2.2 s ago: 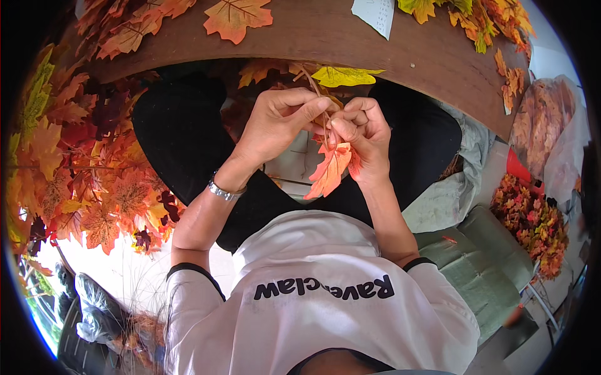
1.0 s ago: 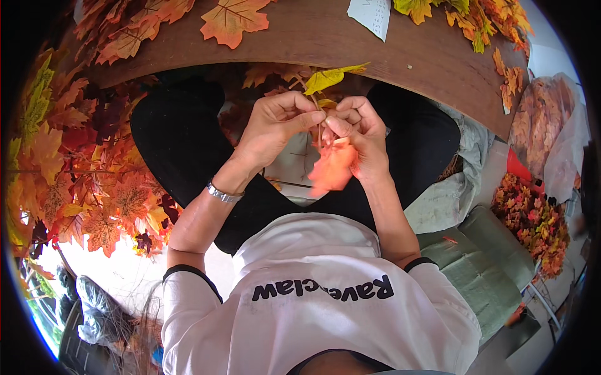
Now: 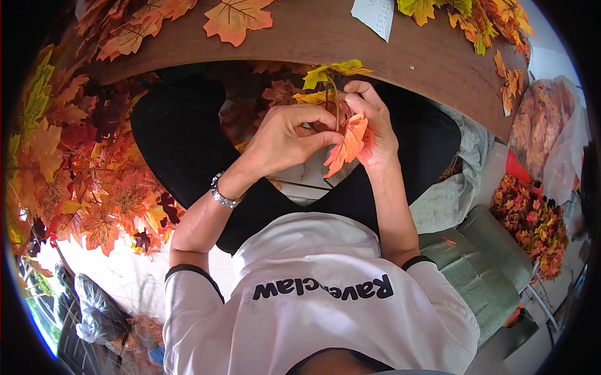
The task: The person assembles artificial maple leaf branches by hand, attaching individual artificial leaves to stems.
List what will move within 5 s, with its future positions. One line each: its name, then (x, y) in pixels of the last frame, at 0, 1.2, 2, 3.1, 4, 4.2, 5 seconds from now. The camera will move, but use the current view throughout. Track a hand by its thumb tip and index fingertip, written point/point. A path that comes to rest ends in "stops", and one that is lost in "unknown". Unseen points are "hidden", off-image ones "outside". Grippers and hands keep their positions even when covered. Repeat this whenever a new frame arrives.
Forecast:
artificial maple branch with brown stem: (331, 98) (334, 103) (291, 115) (321, 128) (317, 125) stops
coral-orange maple leaf: (348, 143) (358, 132) hidden hidden hidden hidden hidden
left hand: (337, 137)/(335, 128) (323, 122)/(337, 125) (288, 55)/(305, 57) (319, 112)/(320, 109) (324, 117)/(327, 116) (323, 120)/(326, 120) (319, 111)/(323, 109)
right hand: (348, 98)/(351, 88) (357, 103)/(351, 84) (255, 206)/(249, 202) (333, 133)/(331, 117) (330, 108)/(324, 100) (335, 105)/(327, 103) outside

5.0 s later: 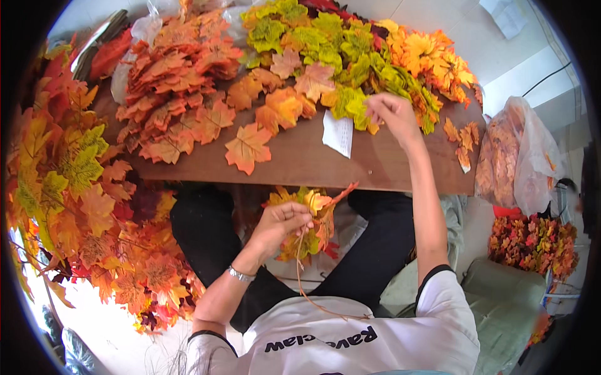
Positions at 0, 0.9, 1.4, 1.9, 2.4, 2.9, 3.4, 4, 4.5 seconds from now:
artificial maple branch with brown stem: (304, 227) (305, 217) (313, 220) (308, 217) (306, 217) (304, 216) (308, 215) (306, 219) (301, 220)
red and purple maple leaves: hidden (371, 24) (351, 9) (324, 35) (324, 35) (328, 39) (352, 5) outside (385, 161)
left hand: (307, 216)/(310, 214) (309, 220)/(313, 218) (311, 219)/(315, 217) (314, 224)/(316, 222) (314, 222)/(315, 221) (315, 222)/(318, 221) (316, 224)/(319, 223) (314, 223)/(316, 222) (308, 216)/(311, 214)
right hand: (373, 101)/(367, 106) (379, 13)/(379, 13) (360, 8)/(365, 9) (352, 30)/(346, 25) (335, 28)/(339, 31) (337, 35)/(336, 34) outside outside (373, 129)/(377, 128)

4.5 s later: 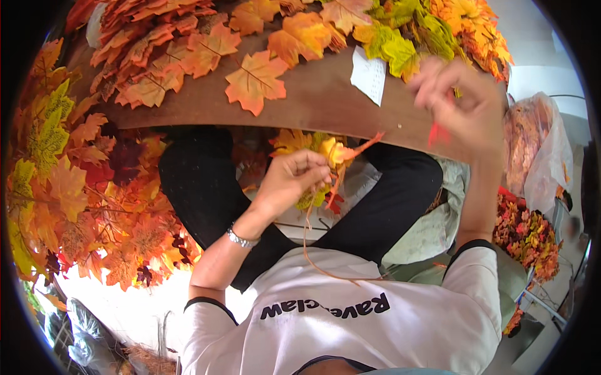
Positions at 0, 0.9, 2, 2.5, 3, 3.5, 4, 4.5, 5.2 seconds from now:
artificial maple branch with brown stem: (317, 173) (328, 176) (328, 174) (327, 173) (328, 174) (329, 174) (328, 176) (339, 178) (335, 167)
red and purple maple leaves: (439, 131) (351, 213) (347, 215) (343, 214) (348, 211) (348, 210) (351, 203) (358, 195) (350, 172)
left hand: (328, 170)/(330, 168) (327, 161)/(335, 157) (332, 166)/(333, 167) (333, 165)/(334, 172) (330, 166)/(331, 170) (333, 165)/(334, 166) (332, 159)/(334, 161) (339, 187)/(337, 185) (330, 178)/(330, 169)
right hand: (435, 90)/(439, 91) (342, 178)/(339, 172) (340, 178)/(336, 174) (340, 175)/(333, 172) (342, 171)/(333, 169) (342, 173)/(335, 175) (346, 160)/(338, 169) (349, 152)/(343, 160) (489, 119)/(492, 120)

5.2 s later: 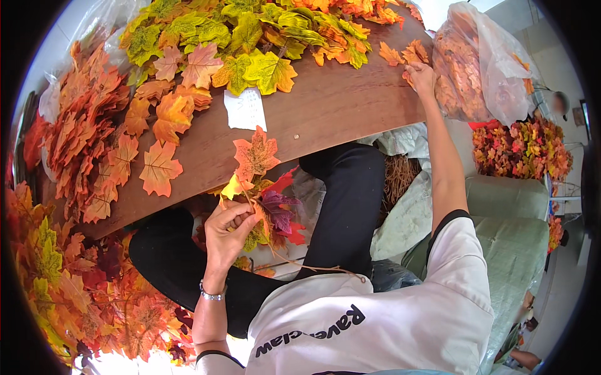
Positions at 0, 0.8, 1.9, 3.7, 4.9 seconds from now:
red and purple maple leaves: (278, 202) (279, 205) (275, 215) hidden (273, 199)
small orange maple leaves: (413, 62) (403, 38) (279, 285) hidden (266, 245)
right hand: (409, 65)/(413, 63) (403, 50)/(406, 49) (279, 252)/(272, 245) unknown

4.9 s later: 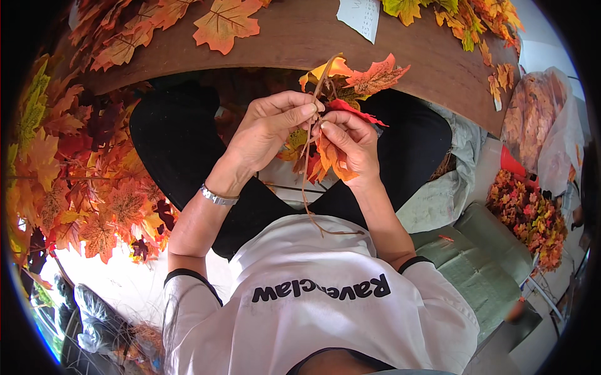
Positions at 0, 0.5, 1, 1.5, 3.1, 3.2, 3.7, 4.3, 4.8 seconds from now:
artificial maple branch with brown stem: (315, 117) (314, 115) (314, 115) (316, 114) (330, 114) (332, 113) (319, 124) (322, 118) (324, 114)
red and purple maple leaves: (357, 112) (358, 113) (358, 113) (358, 112) (346, 100) (348, 101) (328, 109) (337, 106) (339, 104)
small orange maple leaves: (334, 159) (335, 159) (336, 159) (337, 157) (348, 148) (351, 148) (352, 146) (347, 150) (350, 152)
yellow-green maple leaves: hidden hidden hidden hidden hidden hidden outside (405, 6) (415, 3)
left hand: (306, 107)/(319, 103) (306, 106)/(317, 102) (307, 107)/(318, 103) (309, 108)/(321, 106) (318, 127)/(325, 135) (321, 136)/(330, 145) (329, 182)/(331, 186) (337, 165)/(336, 169) (337, 157)/(347, 162)
right hand: (328, 127)/(322, 122) (327, 126)/(322, 120) (328, 126)/(323, 119) (330, 126)/(325, 119) (339, 112)/(332, 109) (340, 113)/(334, 110) (391, 64)/(383, 66) outside outside

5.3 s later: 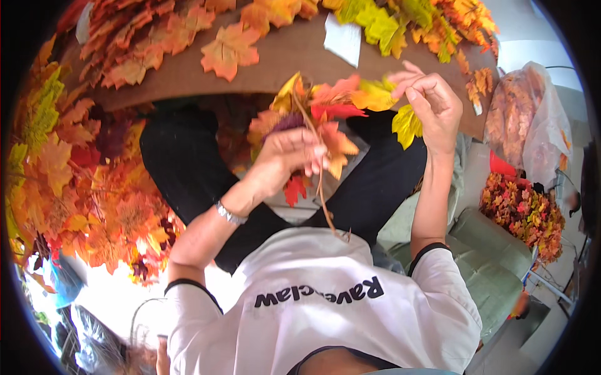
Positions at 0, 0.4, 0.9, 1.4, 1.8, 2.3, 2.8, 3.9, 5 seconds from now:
red and purple maple leaves: (319, 114) (307, 122) (307, 123) (306, 123) (306, 123) (306, 124) (307, 122) (299, 120) (307, 109)
small orange maple leaves: (338, 148) (329, 137) (330, 136) (329, 136) (329, 136) (333, 135) (329, 134) hidden hidden
yellow-green maple leaves: (394, 111) (338, 194) (329, 190) (328, 190) (328, 190) (328, 187) (325, 187) (338, 182) (342, 164)
left hand: (320, 148)/(322, 150) (316, 144)/(317, 146) (320, 148)/(317, 149) (320, 149)/(318, 150) (320, 149)/(317, 150) (322, 153)/(318, 153) (317, 147)/(313, 149) (317, 142)/(314, 147) (310, 130)/(319, 138)
right hand: (406, 92)/(412, 95) (332, 168)/(335, 162) (331, 163)/(327, 155) (330, 162)/(326, 156) (329, 160)/(327, 155) (330, 155)/(328, 152) (323, 156)/(321, 155) (331, 147)/(321, 153) (337, 127)/(328, 130)

